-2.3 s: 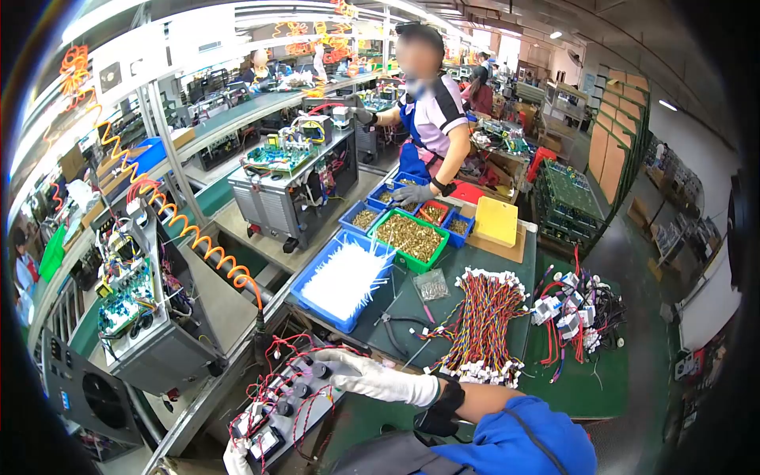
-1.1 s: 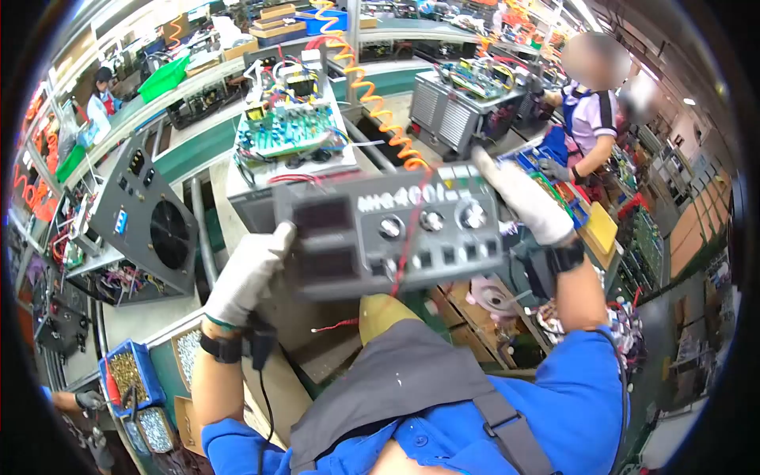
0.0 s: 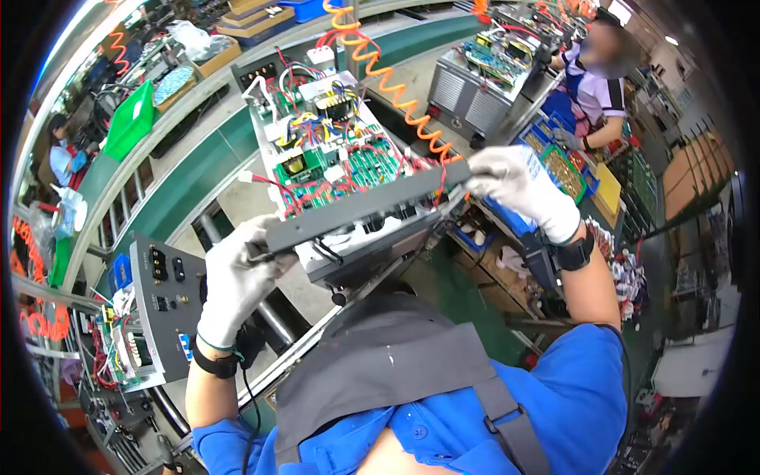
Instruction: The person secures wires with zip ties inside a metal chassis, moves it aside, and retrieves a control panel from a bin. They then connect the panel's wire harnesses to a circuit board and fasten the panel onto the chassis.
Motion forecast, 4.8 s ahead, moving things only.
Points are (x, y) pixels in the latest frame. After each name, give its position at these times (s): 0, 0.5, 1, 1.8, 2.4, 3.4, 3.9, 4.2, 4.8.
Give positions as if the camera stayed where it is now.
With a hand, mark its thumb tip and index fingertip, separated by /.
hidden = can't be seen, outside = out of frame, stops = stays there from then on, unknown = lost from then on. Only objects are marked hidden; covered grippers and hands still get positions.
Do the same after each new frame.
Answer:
grey control panel with knobs: (368, 208) (349, 116) (361, 208) (384, 268) stops
red and black wire harness with white connectors: (321, 190) (307, 77) (326, 161) (382, 221) (383, 215) (395, 206) (394, 225) (377, 213) (381, 216)
left hand: (286, 258)/(278, 230) (254, 200)/(238, 177) (281, 276)/(272, 257) (308, 303)/(306, 285) (246, 247)/(247, 227) (400, 245)/(397, 236) (382, 249)/(383, 244) (361, 190)/(364, 178) (361, 189)/(361, 184)
right hand: (470, 181)/(468, 167) (443, 167)/(433, 155) (490, 105)/(477, 105) (457, 234)/(446, 228) (538, 144)/(541, 134) (422, 205)/(422, 195) (426, 163)/(413, 154) (394, 156)/(381, 154) (378, 175)/(364, 161)

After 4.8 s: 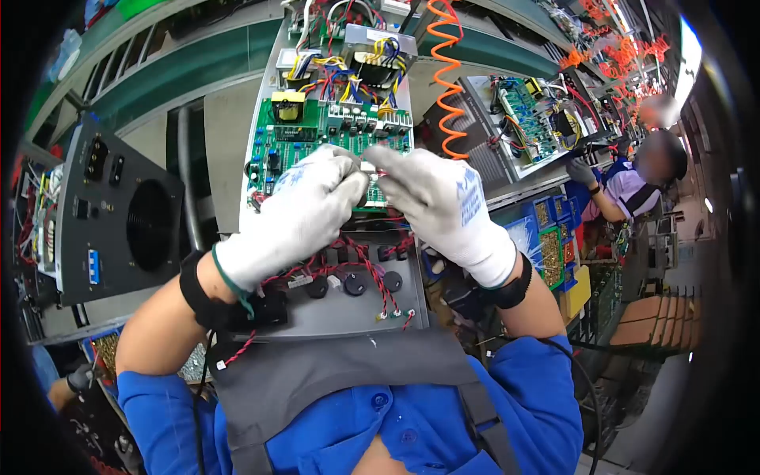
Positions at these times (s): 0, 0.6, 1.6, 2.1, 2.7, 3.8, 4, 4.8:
red and black wire harness with white connectors: (360, 243) (346, 241) (345, 235) (350, 214) (382, 222) (330, 231) (329, 226) (330, 257)
left hand: (353, 195)/(356, 185) (305, 198)/(312, 206) (295, 181)/(307, 194) (304, 154)/(310, 146) (359, 187)/(347, 170) (301, 215)/(313, 173) (237, 223)/(276, 161) (156, 194)/(132, 172)
right hand: (385, 190)/(378, 162) (399, 195)/(407, 197) (392, 196)/(396, 192) (372, 167)/(368, 154) (457, 149)/(437, 137) (307, 225)/(304, 171) (355, 253)/(359, 177) (497, 221)/(520, 192)

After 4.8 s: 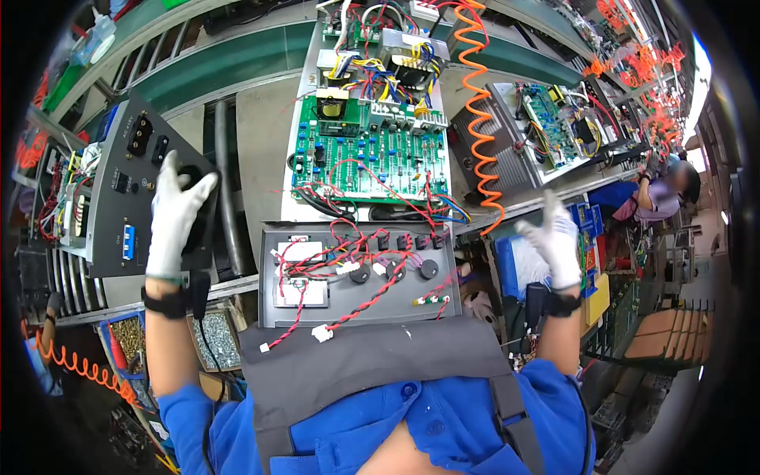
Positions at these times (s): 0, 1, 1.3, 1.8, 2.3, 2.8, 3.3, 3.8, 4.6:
grey control panel with knobs: (359, 273) (359, 273) (359, 273) (359, 273) (361, 273) (364, 260) (352, 252) (353, 262) (361, 274)
red and black wire harness with white connectors: (368, 243) (399, 215) (409, 218) (416, 229) (412, 233) (359, 235) (364, 213) (371, 206) (394, 206)
left hand: (204, 172)/(178, 152) (355, 238)/(357, 210) (320, 210)/(325, 188) (245, 278)/(246, 288) (263, 280)/(275, 279) (255, 269)/(276, 275) (262, 268)/(283, 275) (316, 166)/(324, 127) (259, 271)/(282, 232)
right hand: (523, 217)/(544, 190) (414, 156)/(415, 151) (451, 146)/(462, 149) (449, 152)/(464, 154) (441, 155)/(459, 161) (404, 239)/(400, 222) (386, 200)/(382, 194) (372, 166)/(365, 169) (376, 164)/(383, 162)

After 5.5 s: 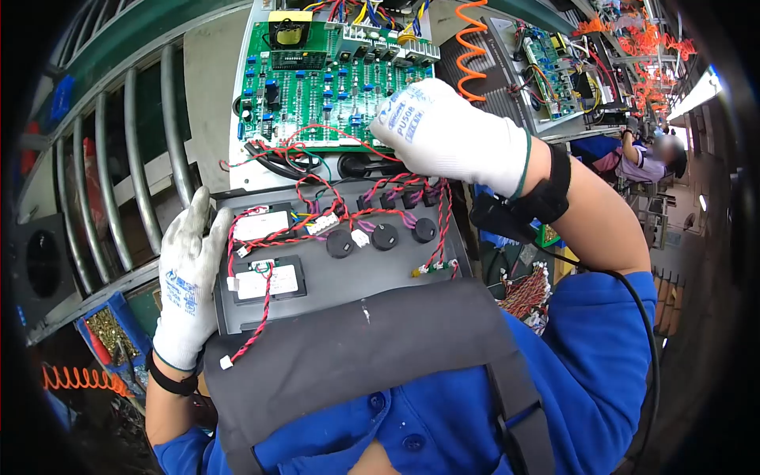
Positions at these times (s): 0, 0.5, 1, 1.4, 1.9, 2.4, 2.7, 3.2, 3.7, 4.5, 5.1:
red and black wire harness with white connectors: (368, 190) (332, 226) (355, 198) (321, 218) (378, 197) (361, 194) (380, 183) (380, 182) (381, 176) (381, 176) (402, 149)
left hand: (215, 255)/(223, 209) (203, 213)/(230, 158) (269, 169)/(264, 168) (233, 180)/(224, 186) (334, 115)/(381, 44) (316, 128)/(321, 123) (193, 247)/(211, 186) (218, 262)/(230, 213) (211, 260)/(226, 207) unknown
right hand: (396, 136)/(389, 130) (377, 229)/(362, 206) (412, 237)/(407, 219) (361, 205)/(361, 196) (365, 136)/(361, 132) (366, 125)/(363, 114) (398, 126)/(393, 119) (384, 136)/(385, 128) (394, 105)/(384, 95) outside (658, 63)/(631, 39)

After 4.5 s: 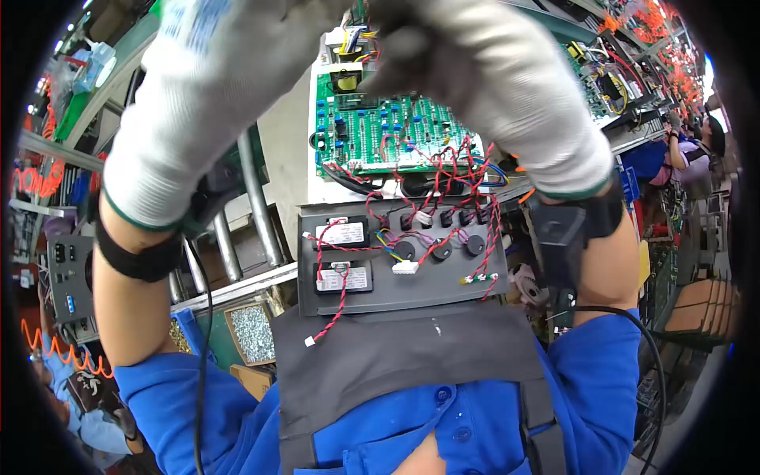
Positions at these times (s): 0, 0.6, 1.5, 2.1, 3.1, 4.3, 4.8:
red and black wire harness with white connectors: (427, 178) (448, 164) (433, 162) (430, 133) (319, 194) outside outside
left hand: outside (366, 195)/(352, 178) (284, 178)/(285, 160) (342, 133)/(339, 120) (79, 179)/(63, 122) unknown
right hand: (425, 1)/(374, 12) (603, 15)/(576, 9) (556, 8)/(518, 6) outside (552, 242)/(544, 216) unknown

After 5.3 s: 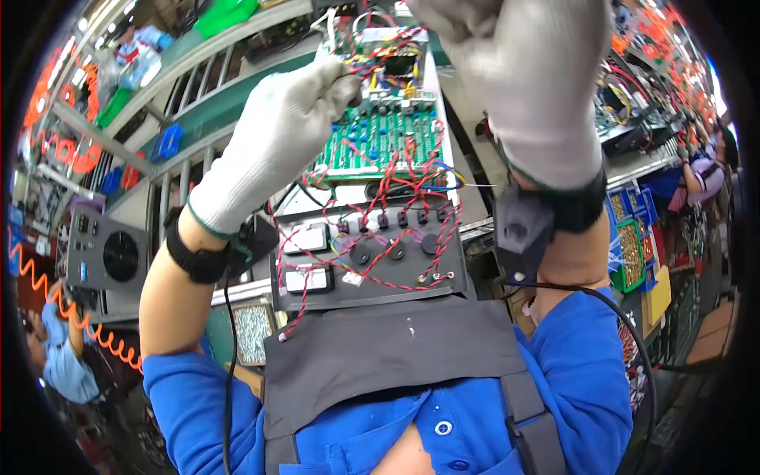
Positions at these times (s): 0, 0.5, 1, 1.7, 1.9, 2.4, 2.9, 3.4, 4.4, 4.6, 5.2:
red and black wire harness with white connectors: (374, 62) (338, 92) (257, 153) (281, 237) (273, 235) (282, 186) (298, 222) (357, 228) (362, 214) (351, 224) (362, 221)
left hand: (347, 87)/(340, 93) (280, 144)/(286, 161) (243, 180)/(249, 181) (222, 276)/(238, 255) (224, 254)/(238, 220) (227, 198)/(227, 172) (255, 229)/(247, 224) (318, 224)/(311, 213) (349, 198)/(343, 190) (337, 207)/(328, 198) (350, 205)/(344, 204)

